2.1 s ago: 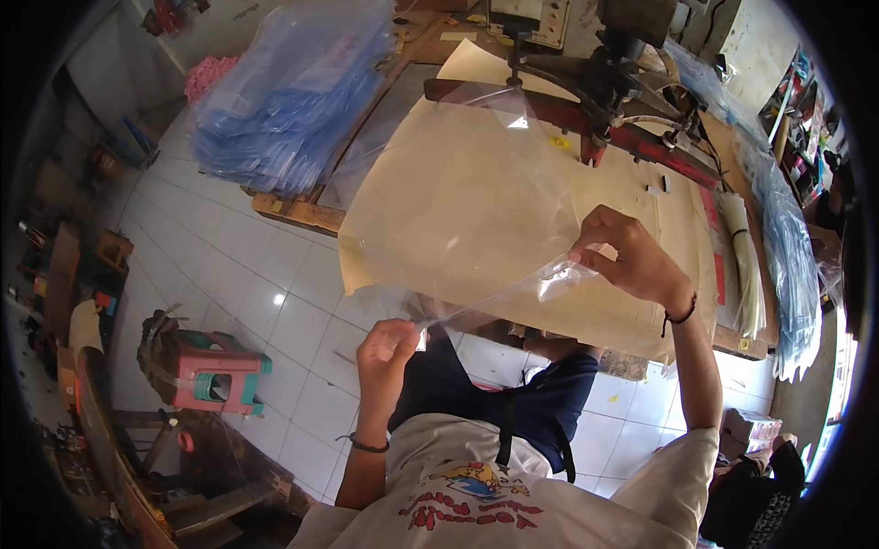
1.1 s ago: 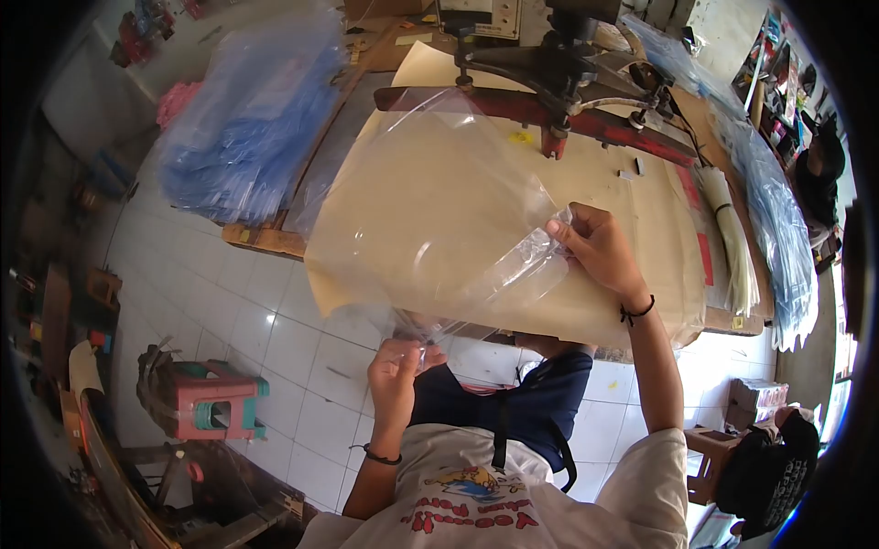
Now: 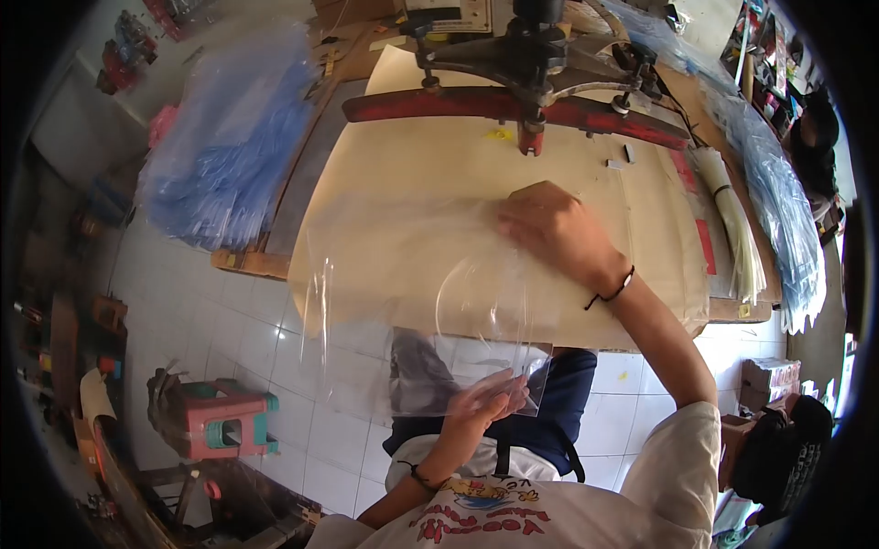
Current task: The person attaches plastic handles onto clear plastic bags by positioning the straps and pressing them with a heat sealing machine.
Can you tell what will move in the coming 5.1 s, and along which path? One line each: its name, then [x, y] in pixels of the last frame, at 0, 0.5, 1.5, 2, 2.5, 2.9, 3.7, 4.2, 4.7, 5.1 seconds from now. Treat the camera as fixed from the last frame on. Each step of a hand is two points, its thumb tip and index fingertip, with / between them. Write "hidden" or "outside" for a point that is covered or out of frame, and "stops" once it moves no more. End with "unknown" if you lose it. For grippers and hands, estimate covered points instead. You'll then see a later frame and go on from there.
clear plastic bag with handle: [419, 302] [430, 298] [445, 301] [430, 302] [432, 287] [441, 281] [431, 293] [424, 271] [420, 256] [416, 254]
left hand: [504, 396]/[508, 371] [542, 437]/[547, 440] [496, 394]/[514, 386] [496, 399]/[515, 388] [504, 420]/[525, 396] [498, 308]/[506, 275] [512, 311]/[510, 269] [500, 288]/[500, 226] [497, 274]/[497, 209] [497, 276]/[497, 210]
right hand: [512, 235]/[508, 210] [505, 295]/[498, 199] [507, 288]/[498, 193] [514, 290]/[498, 195] [525, 275]/[514, 224] [531, 260]/[525, 229] [538, 246]/[521, 245] [560, 307]/[537, 305] [539, 301]/[518, 295] [537, 301]/[515, 296]

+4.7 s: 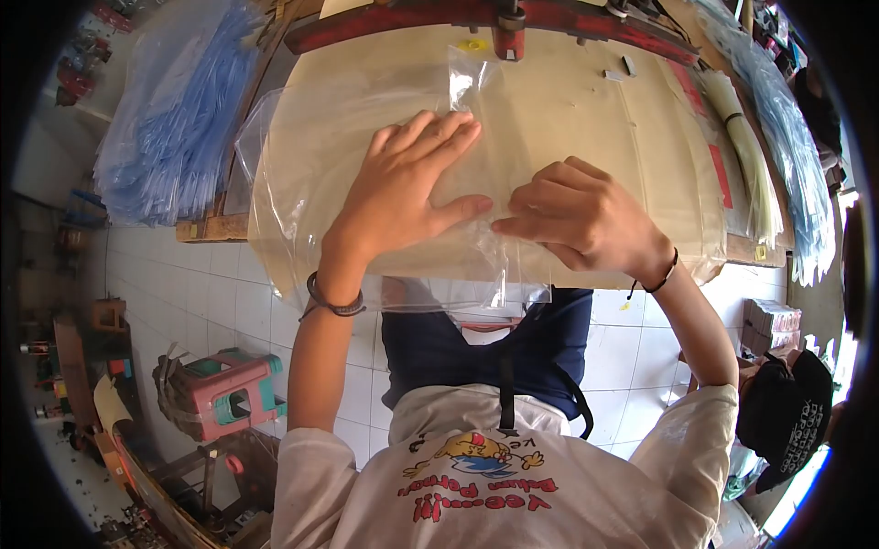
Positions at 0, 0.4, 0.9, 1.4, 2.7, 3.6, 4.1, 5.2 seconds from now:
clear plastic bag with handle: [385, 189] [380, 188] [364, 211] [370, 227] [480, 242] [471, 233] [489, 237] [479, 253]
left hand: [481, 203]/[475, 125] [481, 205]/[475, 126] [473, 201]/[451, 144] [466, 154]/[440, 121] [344, 129]/[353, 135] [351, 137]/[349, 149] [371, 150]/[361, 149] [354, 131]/[366, 140]
right hand: [535, 233]/[508, 227] [533, 233]/[505, 228] [518, 281]/[524, 237] [494, 298]/[548, 267] [613, 127]/[616, 132] [601, 150]/[596, 142] [614, 143]/[602, 157] [609, 137]/[599, 131]

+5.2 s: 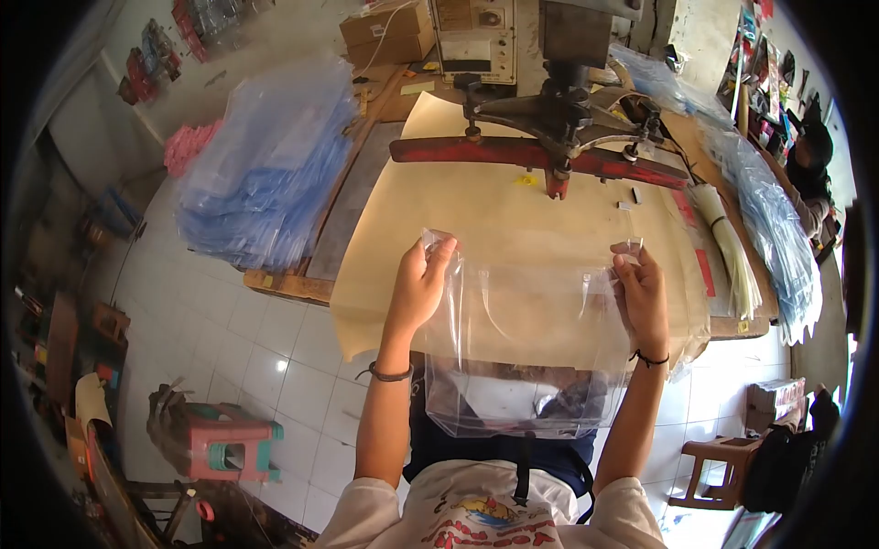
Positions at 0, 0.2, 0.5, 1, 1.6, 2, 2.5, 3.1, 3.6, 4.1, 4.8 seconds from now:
clear plastic bag with handle: [526, 336] [527, 329] [502, 310] [439, 337] [430, 320] [392, 303] [398, 291] [400, 290] [397, 289] [393, 288] [397, 294]
left hand: [451, 238]/[452, 246] [423, 252]/[436, 263] [87, 226]/[125, 196] [405, 442]/[411, 439] [469, 428]/[473, 420] [485, 374]/[481, 368] [488, 351]/[483, 350] stops
right hand: [618, 254]/[612, 250] [629, 263]/[619, 268] [713, 184]/[700, 160] [565, 278]/[556, 252] [523, 219]/[532, 177] [520, 213]/[536, 172] [515, 206]/[533, 169] [517, 204]/[534, 169] [520, 204]/[540, 178] [525, 206]/[543, 171] [520, 205]/[529, 172]

